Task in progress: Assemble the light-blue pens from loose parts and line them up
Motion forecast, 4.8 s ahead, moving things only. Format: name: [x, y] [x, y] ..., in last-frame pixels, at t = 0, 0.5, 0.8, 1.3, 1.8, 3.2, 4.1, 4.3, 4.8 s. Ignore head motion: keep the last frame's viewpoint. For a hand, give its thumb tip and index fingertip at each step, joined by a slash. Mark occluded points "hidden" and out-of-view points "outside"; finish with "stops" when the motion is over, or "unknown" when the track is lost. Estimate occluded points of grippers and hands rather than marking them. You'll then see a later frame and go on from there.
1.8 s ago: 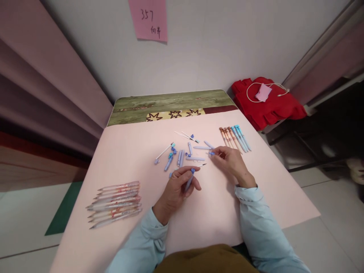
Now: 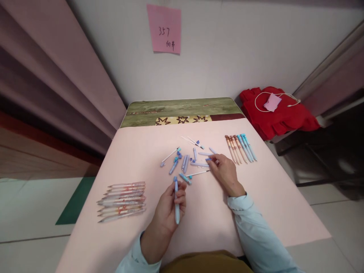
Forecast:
light-blue pen: [177, 202] [180, 204] [180, 206] [173, 211] [172, 203] [180, 211] [193, 219] stops
small blue pen topper: [208, 160] [207, 160] [208, 161] hidden hidden [214, 165] [200, 180] [201, 182] [210, 175]
left hand: [177, 185]/[179, 182] [185, 185]/[186, 189] [185, 189]/[185, 192] [177, 189]/[178, 193] [175, 183]/[177, 186] [183, 187]/[188, 190] [199, 188]/[203, 200] [198, 188]/[203, 200] [198, 189]/[205, 196]
right hand: [210, 161]/[210, 159] [210, 160]/[209, 158] [212, 159]/[210, 159] [193, 144]/[193, 146] [191, 147]/[192, 149] [214, 167]/[212, 161] [202, 182]/[200, 181] [203, 184]/[200, 182] [212, 174]/[207, 172]

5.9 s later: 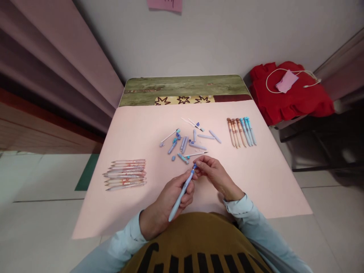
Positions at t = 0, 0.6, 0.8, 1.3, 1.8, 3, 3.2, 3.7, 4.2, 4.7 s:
light-blue pen: [181, 196] [182, 197] [182, 199] [187, 190] [183, 170] [223, 129] [223, 129] [224, 126] [226, 126] [226, 132]
small blue pen topper: [195, 166] [195, 170] [194, 170] [194, 164] [179, 152] [222, 120] stops
left hand: [193, 172]/[197, 177] [193, 171]/[198, 179] [192, 171]/[197, 180] [192, 167]/[197, 175] [181, 157]/[183, 160] [184, 174]/[185, 173] stops
right hand: [197, 162]/[195, 163] [195, 166]/[194, 169] [196, 167]/[194, 170] [200, 164]/[196, 157] [186, 183]/[188, 181] [226, 138]/[225, 138] [226, 137]/[225, 138] [227, 135]/[226, 135] [230, 134]/[229, 134] [214, 136]/[214, 139]

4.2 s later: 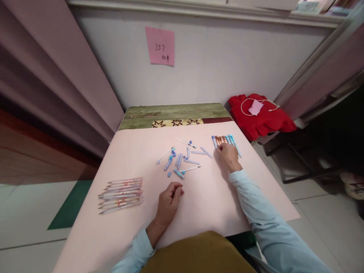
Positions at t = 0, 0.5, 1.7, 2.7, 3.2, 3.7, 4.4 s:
tapered light-blue lower pen barrel: [192, 162] [192, 162] [195, 162] [180, 170] [152, 160] [153, 160] [189, 180]
blue and teal pen mechanism: [179, 174] [179, 174] [179, 174] [179, 174] [179, 174] [186, 165] [202, 155]
left hand: [181, 189]/[182, 188] [181, 189]/[183, 188] [181, 188]/[181, 188] [185, 169]/[186, 174] [156, 156]/[161, 163] [157, 158]/[161, 161] [197, 186]/[197, 182]
right hand: [219, 149]/[219, 149] [205, 151]/[206, 154] [198, 160]/[197, 159] [187, 175]/[186, 170] [192, 168]/[191, 168] [189, 169]/[190, 171] [202, 159]/[202, 159]

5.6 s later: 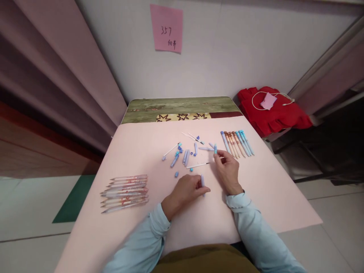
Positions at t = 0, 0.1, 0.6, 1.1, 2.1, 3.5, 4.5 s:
tapered light-blue lower pen barrel: [203, 184] [203, 185] [201, 182] [192, 167] [163, 153] [179, 158] [175, 158]
white ink refill: [198, 165] [198, 165] [196, 165] [195, 166] [200, 190] [205, 152] [205, 154]
blue and teal pen mechanism: [216, 151] [212, 154] [209, 156] stops
small teal pen piece: [191, 170] [191, 170] [193, 177] [194, 185] [196, 156] stops
left hand: [209, 190]/[201, 190] [209, 191]/[201, 190] [205, 187]/[203, 184] [196, 168]/[198, 165] [163, 151]/[163, 153] [184, 160]/[182, 156] [183, 159]/[181, 156]
right hand: [216, 155]/[215, 153] [215, 158]/[213, 155] [204, 163]/[201, 161] [201, 165]/[197, 163] [204, 196]/[204, 196] [204, 152]/[203, 153] [203, 156]/[204, 154]

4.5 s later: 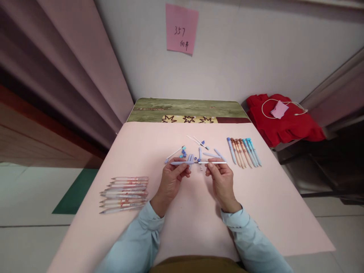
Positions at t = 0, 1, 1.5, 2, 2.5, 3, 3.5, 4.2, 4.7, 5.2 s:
tapered light-blue lower pen barrel: [179, 163] [201, 184] [206, 197] [203, 194] [200, 197] stops
white ink refill: [211, 162] [204, 173] [211, 186] [206, 184] stops
short light-blue upper pen barrel: [189, 160] [189, 160] [189, 160] [189, 160] [189, 160] [189, 160] [191, 160] [203, 161] [213, 155] [216, 151]
left hand: [188, 165]/[185, 162] [204, 181]/[205, 184] [214, 194]/[211, 192] [208, 192]/[205, 193] [186, 165]/[185, 167] [186, 167]/[187, 172] [184, 166]/[184, 167] [204, 162]/[201, 160] [181, 163]/[181, 164] [183, 167]/[185, 169]
right hand: [209, 164]/[210, 161] [218, 159]/[210, 159] [234, 153]/[226, 152] [219, 156]/[215, 158] [219, 155]/[214, 156] [219, 155]/[213, 156] [218, 155]/[213, 155] [208, 162]/[206, 156] [213, 158]/[211, 153] [217, 157]/[216, 153]

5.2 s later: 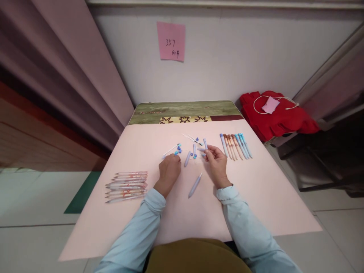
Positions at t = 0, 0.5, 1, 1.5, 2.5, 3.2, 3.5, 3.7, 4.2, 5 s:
short light-blue upper pen barrel: [205, 145] [207, 145] [198, 147] [204, 145] [198, 147] [195, 148] [202, 146] [195, 147] [168, 135] [143, 129]
left hand: [178, 161]/[180, 164] [187, 143]/[184, 142] [188, 140]/[187, 142] [172, 135]/[171, 138] [187, 144]/[185, 144] [195, 145]/[195, 150] [191, 144]/[191, 142] [189, 146]/[188, 146] [169, 131]/[171, 135] [141, 122]/[148, 127]
right hand: [206, 150]/[206, 147] [206, 150]/[206, 148] [200, 151]/[198, 150] [203, 149]/[203, 151] [199, 152]/[198, 150] [198, 151]/[198, 151] [203, 150]/[203, 148] [196, 152]/[197, 150] [197, 139]/[197, 142] [195, 140]/[194, 141]

